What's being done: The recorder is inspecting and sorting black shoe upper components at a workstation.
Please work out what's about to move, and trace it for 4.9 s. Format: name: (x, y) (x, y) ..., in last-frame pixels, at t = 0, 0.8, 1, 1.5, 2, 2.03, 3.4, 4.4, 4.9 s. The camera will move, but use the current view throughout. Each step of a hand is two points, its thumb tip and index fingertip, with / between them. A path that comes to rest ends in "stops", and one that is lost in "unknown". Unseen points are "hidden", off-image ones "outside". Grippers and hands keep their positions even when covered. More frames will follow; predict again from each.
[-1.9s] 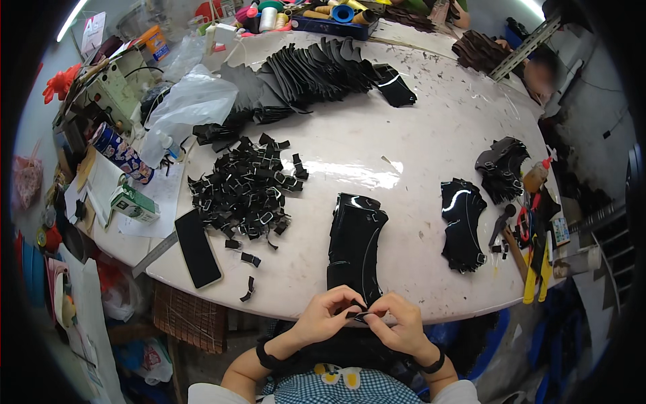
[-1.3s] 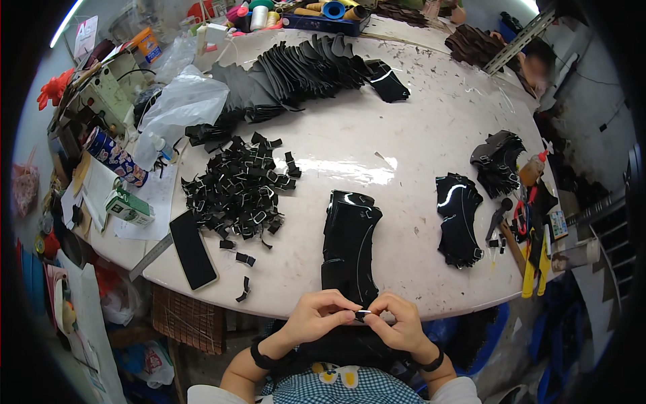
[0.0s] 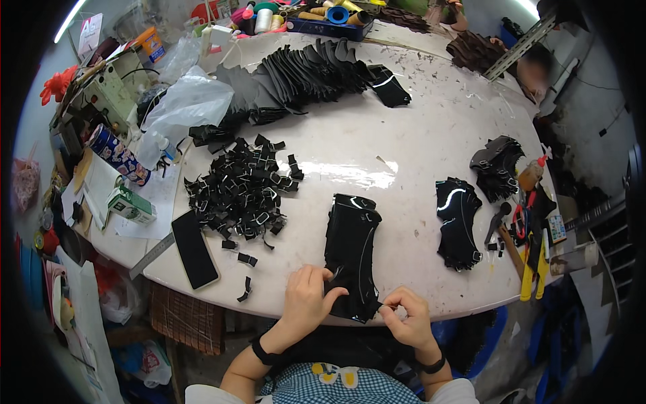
glossy black shoe upper: (350, 263) (344, 262) (345, 267) (343, 264) (343, 263) (343, 263) (395, 312) (348, 258) (348, 260)
black strap with metal buckle: (383, 307) (376, 319) (380, 311) (377, 316) (374, 310) (374, 310) hidden (370, 305) (373, 308)
left hand: (342, 290)/(328, 276) (325, 276)/(322, 267) (351, 300)/(350, 278) (364, 315)/(364, 294) (362, 313)/(362, 295) (363, 313)/(362, 296) (354, 310)/(372, 303) (354, 303)/(356, 293) (356, 301)/(360, 299)
right hand: (381, 309)/(386, 308) (367, 323)/(370, 318) (377, 315)/(380, 310) (379, 317)/(384, 313) (377, 312)/(381, 307) (377, 311)/(381, 307) (375, 313)/(382, 300) (368, 306)/(382, 294) (375, 308)/(383, 304)

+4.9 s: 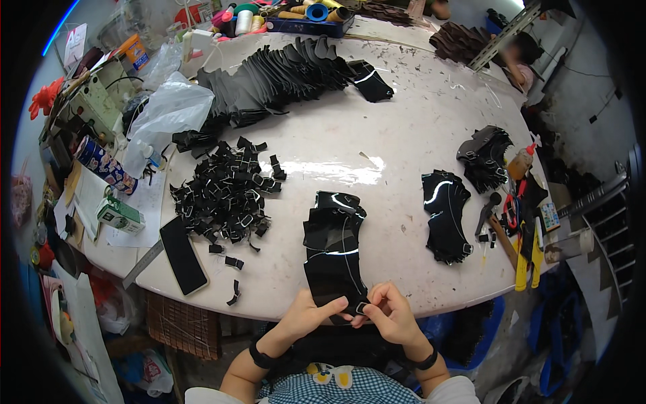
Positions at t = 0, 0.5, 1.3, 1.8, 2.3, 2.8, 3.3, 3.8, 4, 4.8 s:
glossy black shoe upper: (333, 260) (340, 265) (443, 215) stops
black strap with metal buckle: (360, 307) (372, 309) (466, 249) stops
black strap with metal buckle: (253, 245) (253, 245) (252, 247) (300, 276) (357, 305) (361, 314) (385, 303) (381, 312) (377, 312) (365, 313)
left hand: (344, 300)/(349, 298) (357, 320)/(358, 297) (258, 250)/(257, 242) (299, 279)/(301, 276) (347, 308)/(352, 297) (351, 315)/(354, 309) (335, 295)/(319, 282) (320, 285)/(309, 279) (335, 298)/(332, 278) (356, 315)/(355, 295)
right hand: (364, 307)/(372, 302) (374, 287)/(374, 277) (459, 241)/(463, 234) (391, 294)/(397, 287) (357, 311)/(363, 306) (360, 316)/(367, 315) (383, 306)/(387, 306) (374, 315)/(377, 311) (369, 318)/(373, 313) (367, 312)/(374, 308)

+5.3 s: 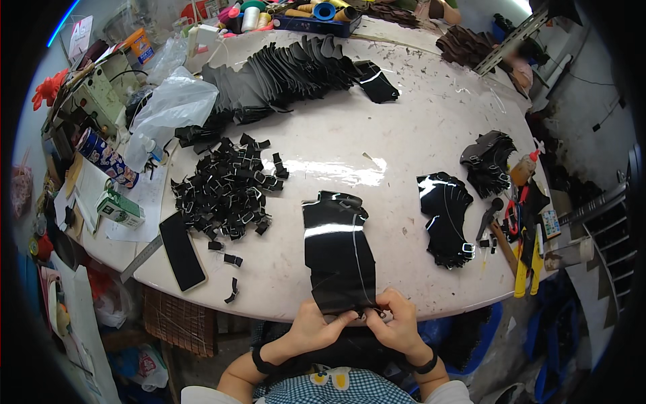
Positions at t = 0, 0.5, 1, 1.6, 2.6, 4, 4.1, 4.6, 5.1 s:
glossy black shoe upper: (338, 252) (396, 267) (326, 276) (338, 263) (348, 263) (451, 221) stops
black strap with metal buckle: (367, 313) (364, 313) (361, 313) (364, 309) (381, 296) (471, 254) stops
black strap with metal buckle: (232, 260) (232, 260) (232, 260) (232, 260) (232, 260) (232, 260) (236, 260) (279, 275) (312, 294)
left hand: (356, 319)/(357, 302) (340, 305)/(358, 303) (347, 315)/(356, 298) (342, 314)/(350, 299) (360, 324)/(364, 296) (251, 278)/(241, 267) (242, 265)/(235, 256) (272, 275)/(279, 270) (303, 293)/(309, 288)
right hand: (366, 311)/(372, 304) (370, 312)/(371, 298) (356, 316)/(360, 302) (357, 313)/(371, 301) (376, 293)/(381, 280) (451, 302)/(465, 288) outside unknown

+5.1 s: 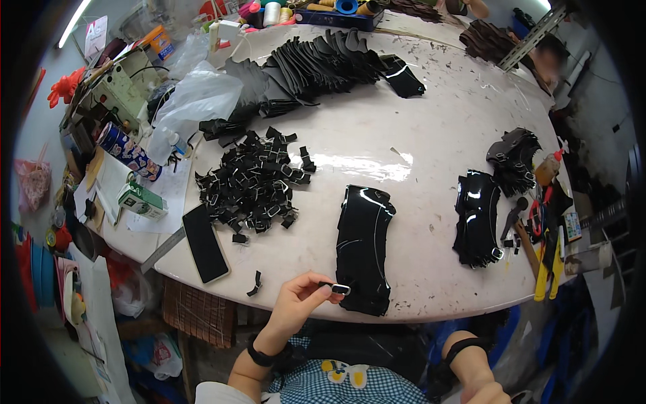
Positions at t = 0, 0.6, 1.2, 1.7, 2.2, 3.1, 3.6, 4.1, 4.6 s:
glossy black shoe upper: (363, 249) (363, 249) (363, 249) (363, 249) (364, 250) (356, 251) (353, 256) (353, 262) (354, 263)
black strap with metal buckle: (337, 289) (376, 310) (374, 316) (391, 313) (400, 301) (390, 307) (385, 309) stops
left hand: (328, 288)/(334, 283) (363, 313)/(369, 305) (364, 314)/(367, 306) (367, 296)/(366, 285) (353, 264)/(345, 258) (344, 270)/(335, 259) (372, 311)/(374, 285) (374, 309)/(373, 287) (372, 310)/(375, 296)

